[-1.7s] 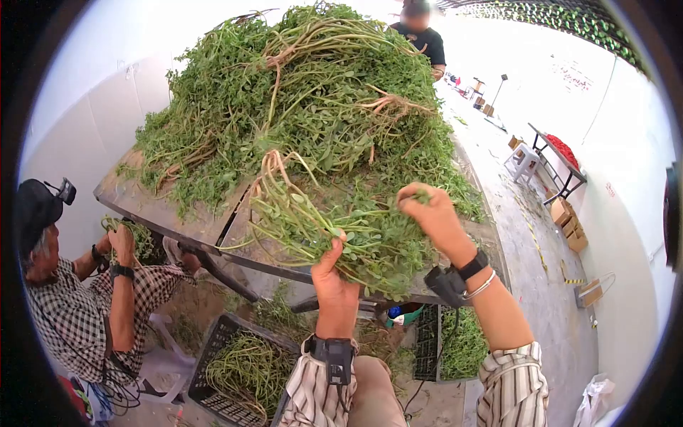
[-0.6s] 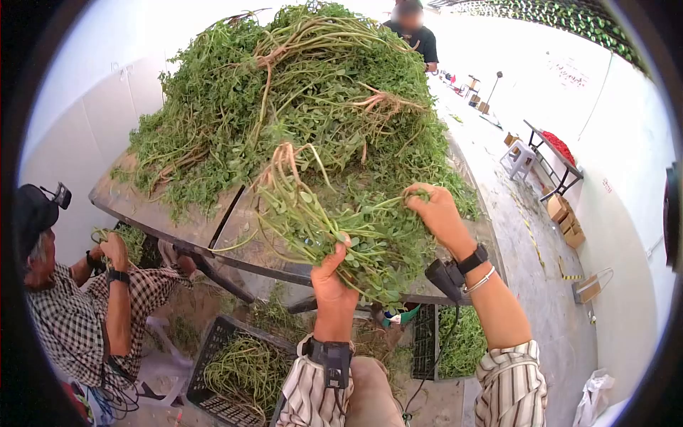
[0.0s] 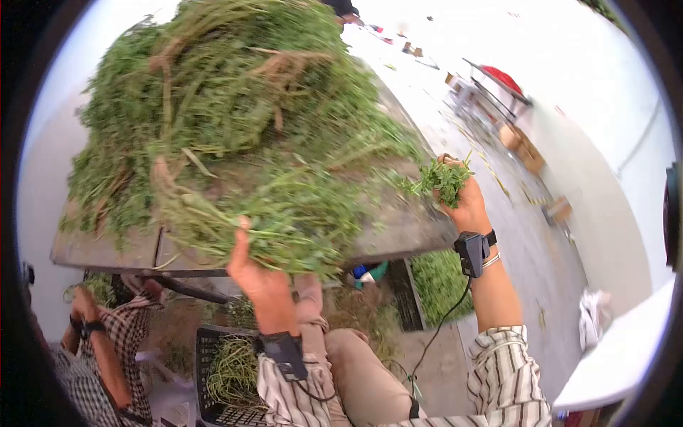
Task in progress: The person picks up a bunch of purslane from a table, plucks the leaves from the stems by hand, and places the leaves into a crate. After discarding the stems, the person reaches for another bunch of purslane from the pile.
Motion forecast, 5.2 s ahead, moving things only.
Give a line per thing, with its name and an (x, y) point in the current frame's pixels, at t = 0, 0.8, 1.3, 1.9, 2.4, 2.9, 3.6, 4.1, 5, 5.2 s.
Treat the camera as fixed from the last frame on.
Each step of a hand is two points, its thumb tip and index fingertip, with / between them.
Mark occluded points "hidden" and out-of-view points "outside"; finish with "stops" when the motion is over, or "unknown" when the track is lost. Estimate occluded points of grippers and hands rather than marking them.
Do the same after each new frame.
bunch of purslane with roots: (267, 219) (286, 225) (260, 232) (253, 228) (239, 229) (240, 227) (252, 230) stops
handful of purslane leaves: hidden hidden hidden hidden hidden hidden (314, 171) (322, 165) (319, 190) (319, 192)
left hand: (235, 229)/(245, 218) (250, 233)/(257, 218) (244, 247)/(251, 244) (246, 246)/(255, 239) (239, 240)/(247, 230) (228, 243)/(237, 240) (244, 241)/(252, 235) (233, 248)/(244, 232) (231, 245)/(241, 243) (235, 242)/(245, 241)
right hand: (452, 161)/(445, 160) (481, 266)/(480, 263) (500, 217)/(494, 213) (293, 172)/(279, 167) (281, 179)/(278, 175) (338, 99)/(332, 105) (308, 176)/(307, 177) (326, 169)/(319, 166) (311, 215)/(288, 203) (303, 215)/(294, 208)

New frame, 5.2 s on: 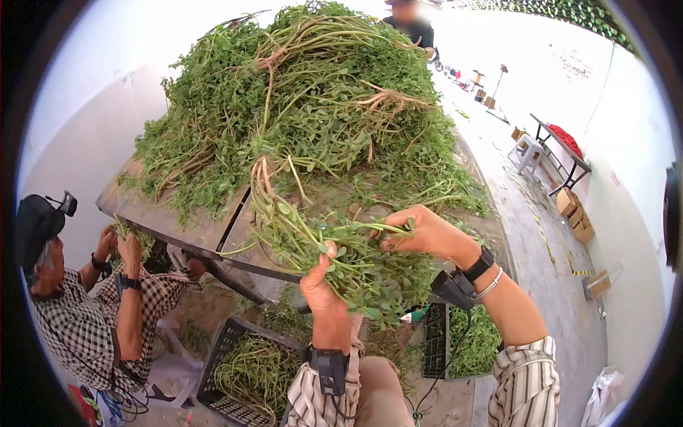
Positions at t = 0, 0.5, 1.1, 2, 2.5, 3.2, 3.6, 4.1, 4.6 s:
bunch of purslane with roots: (335, 246) (342, 244) (337, 243) (334, 246) (355, 242) (359, 239) (338, 249) (342, 249) (335, 248)
handful of purslane leaves: (406, 226) (415, 202) hidden hidden hidden hidden (453, 209) (414, 219) (439, 210)
left hand: (319, 252)/(327, 253) (338, 255)/(343, 251) (320, 252)/(328, 255) (327, 253)/(334, 249) (348, 248)/(357, 241) (350, 247)/(358, 239) (319, 248)/(328, 238) (325, 248)/(333, 239) (320, 246)/(327, 238)
right hand: (387, 243)/(380, 236) (398, 212)/(400, 209) (391, 235)/(379, 209) (412, 238)/(401, 231) (408, 229)/(413, 224) (406, 218)/(415, 221) (453, 198)/(448, 199) (397, 227)/(394, 229) (437, 203)/(430, 205)

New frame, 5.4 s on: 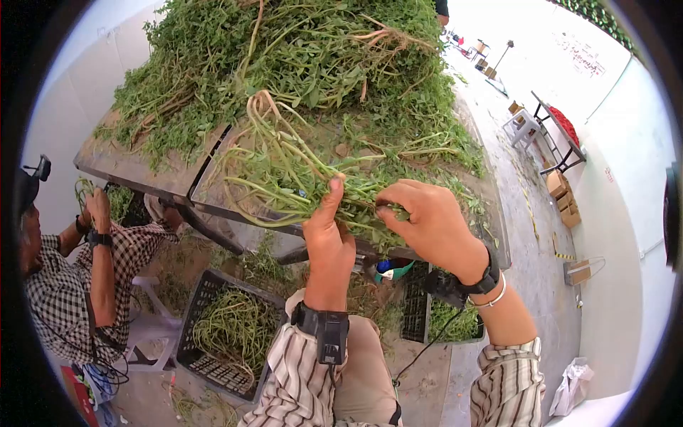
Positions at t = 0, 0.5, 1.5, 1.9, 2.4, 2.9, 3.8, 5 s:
bunch of purslane with roots: (318, 184) (317, 183) (326, 179) (322, 180) (327, 178) (321, 176) (346, 178) (331, 181)
handful of purslane leaves: (395, 210) (389, 215) (406, 193) (454, 163) (417, 200) (398, 215) (435, 174) (410, 228)
left hand: (331, 186)/(339, 177) (336, 183)/(337, 175) (334, 180)/(344, 177) (316, 182)/(332, 179) (324, 185)/(336, 182) (327, 186)/(341, 184) (358, 186)/(370, 186) (335, 185)/(347, 183)
right hand: (382, 218)/(387, 201) (383, 221)/(385, 201) (392, 196)/(394, 188) (436, 163)/(430, 163) (409, 203)/(407, 188) (391, 218)/(390, 203) (419, 175)/(414, 172) (400, 229)/(403, 216)

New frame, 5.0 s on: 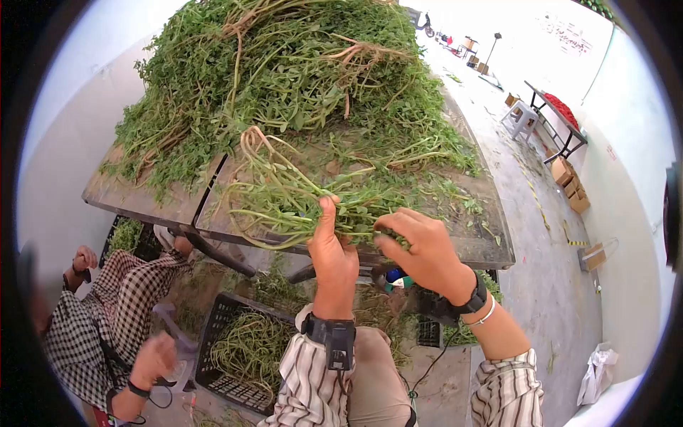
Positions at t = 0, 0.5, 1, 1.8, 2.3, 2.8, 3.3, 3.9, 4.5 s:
bunch of purslane with roots: (315, 201) (314, 205) (316, 206) (324, 205) (325, 211) (318, 207) (305, 207) stops
handful of purslane leaves: (395, 237) (436, 204) (387, 247) (521, 262) hidden hidden hidden hidden hidden
handful of purslane leaves: hidden hidden hidden hidden hidden hidden hidden (397, 227) (442, 199)
left hand: (320, 204)/(333, 200) (312, 202)/(326, 198) (310, 204)/(324, 199) (287, 208)/(301, 207) (277, 211)/(295, 217) (278, 213)/(294, 213) (269, 212)/(288, 214) (286, 210)/(305, 212) (268, 214)/(286, 222)
right hand: (385, 239)/(386, 226) (420, 205)/(415, 203) (379, 249)/(381, 230) (522, 254)/(521, 248) (523, 299)/(531, 287) (404, 278)/(402, 266) (399, 254)/(402, 242) (388, 225)/(387, 222) (448, 184)/(438, 186)

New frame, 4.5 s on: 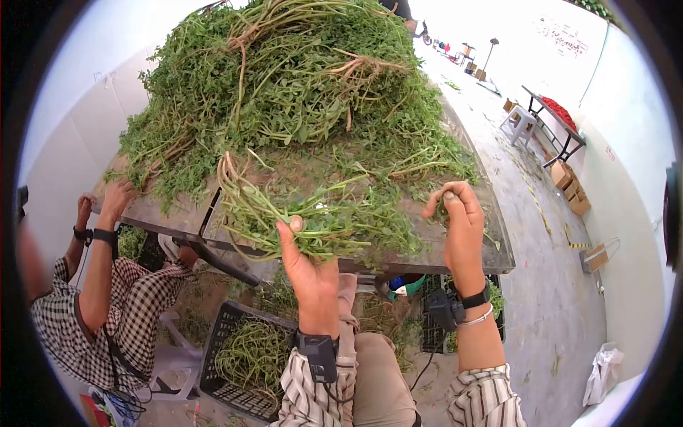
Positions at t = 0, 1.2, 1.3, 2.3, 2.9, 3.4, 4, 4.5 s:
bunch of purslane with roots: (312, 219) (313, 221) (313, 220) (311, 218) (313, 219) (318, 214) (317, 212) (322, 208)
handful of purslane leaves: (442, 208) (428, 251) (431, 250) (412, 245) (443, 212) (463, 164) hidden hidden
left hand: (276, 225)/(293, 233) (276, 227)/(294, 233) (277, 226)/(295, 232) (279, 225)/(298, 231) (285, 223)/(300, 230) (307, 219)/(316, 223) (332, 219)/(341, 207) (334, 218)/(346, 210)
right hand: (447, 194)/(438, 196) (417, 252)/(418, 243) (417, 250)/(420, 239) (407, 245)/(401, 236) (448, 219)/(440, 214) (468, 166)/(461, 180) (384, 223)/(369, 207) (381, 225)/(368, 210)

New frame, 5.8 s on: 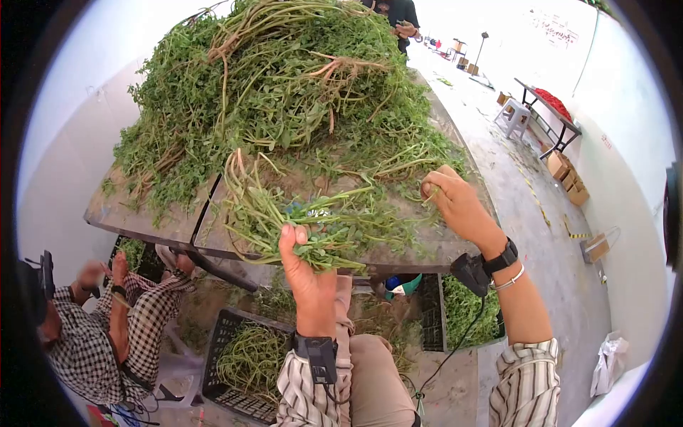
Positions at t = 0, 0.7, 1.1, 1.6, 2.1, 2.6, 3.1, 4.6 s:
bunch of purslane with roots: (303, 221) (296, 214) (286, 218) (286, 218) (297, 222) (304, 225) (324, 215) (338, 235)
handful of purslane leaves: (431, 192) (380, 217) (365, 220) (399, 187) (396, 206) (388, 220) (406, 185) (516, 299)
left hand: (281, 226)/(294, 245) (288, 221)/(299, 238) (288, 221)/(300, 236) (286, 224)/(295, 237) (283, 227)/(296, 246) (289, 228)/(301, 246) (327, 224)/(332, 241) (314, 238)/(321, 252)
right hand: (430, 190)/(430, 188) (379, 219)/(374, 210) (366, 224)/(361, 211) (390, 191)/(387, 186) (397, 204)/(387, 189) (390, 223)/(387, 216) (405, 189)/(395, 184) (527, 286)/(533, 270)

